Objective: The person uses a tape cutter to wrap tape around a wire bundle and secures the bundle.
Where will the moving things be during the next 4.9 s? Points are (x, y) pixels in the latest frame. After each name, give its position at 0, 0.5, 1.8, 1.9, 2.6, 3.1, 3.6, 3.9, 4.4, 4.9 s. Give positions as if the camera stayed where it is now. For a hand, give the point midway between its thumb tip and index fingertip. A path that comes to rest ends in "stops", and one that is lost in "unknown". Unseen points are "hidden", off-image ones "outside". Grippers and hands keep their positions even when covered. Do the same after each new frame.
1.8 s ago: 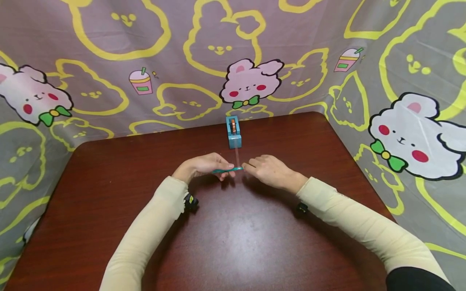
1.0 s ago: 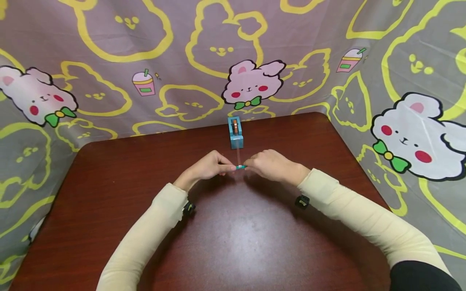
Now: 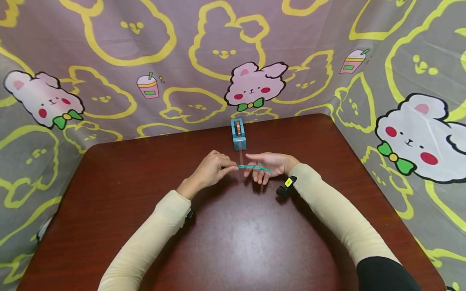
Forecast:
right hand: (247, 165) (248, 170) (248, 169) (247, 168) (248, 168) (248, 168) (246, 161) (248, 149) (247, 160) (248, 166)

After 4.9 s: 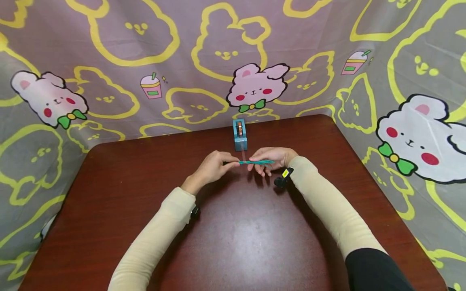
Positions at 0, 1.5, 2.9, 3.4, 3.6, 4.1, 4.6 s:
right hand: (249, 166) (248, 165) (247, 146) (248, 160) stops

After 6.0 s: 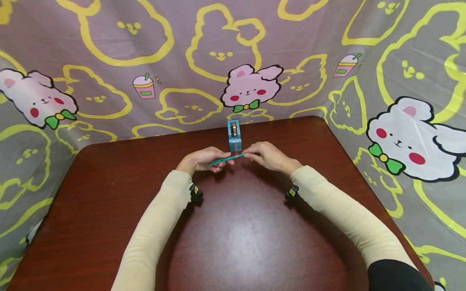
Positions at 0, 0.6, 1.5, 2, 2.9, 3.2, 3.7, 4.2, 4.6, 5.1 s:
left hand: (231, 159) (230, 160) (231, 157) (231, 157) (230, 150) (229, 153) stops
right hand: (243, 157) (240, 150) (242, 153) (243, 156) (246, 157) (245, 157) (245, 157) (243, 151) (244, 142) (244, 152)

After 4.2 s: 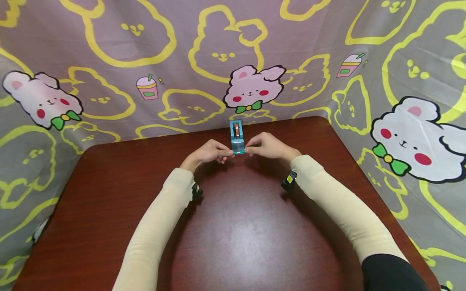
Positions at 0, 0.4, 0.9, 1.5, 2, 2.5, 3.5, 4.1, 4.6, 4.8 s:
left hand: (232, 155) (233, 155) (234, 155) (234, 155) (229, 142) (233, 147) stops
right hand: (245, 151) (246, 143) (246, 153) (247, 154) (248, 150) (248, 149) (248, 138) (248, 143) (247, 147) (247, 147)

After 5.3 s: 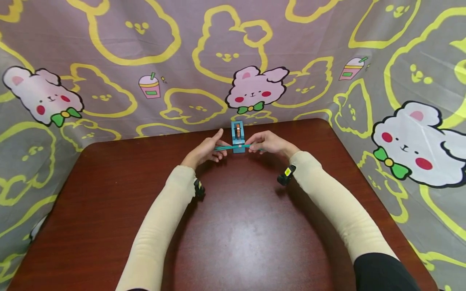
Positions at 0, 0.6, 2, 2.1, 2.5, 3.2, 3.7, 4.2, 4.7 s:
left hand: (226, 139) (229, 145) (232, 146) (232, 146) (232, 147) (229, 145) (234, 145) stops

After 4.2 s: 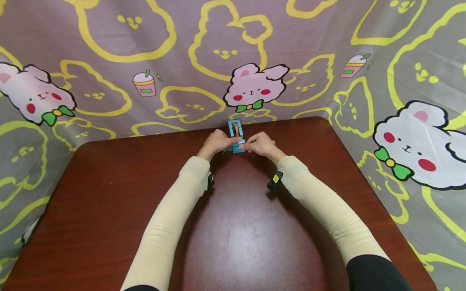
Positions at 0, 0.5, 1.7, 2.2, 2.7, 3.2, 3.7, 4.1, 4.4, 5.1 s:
teal wire bundle: (237, 146) (238, 147) (237, 150) (237, 151) (236, 152) (237, 155) (237, 165) (237, 166) (237, 164) (237, 156)
left hand: (234, 144) (235, 144) (231, 144) (228, 155) (226, 157) (227, 159) (229, 165) (226, 167) (224, 165) (215, 156)
right hand: (242, 148) (241, 147) (241, 150) (241, 149) (240, 151) (237, 157) (239, 172) (243, 174) (247, 165) (255, 155)

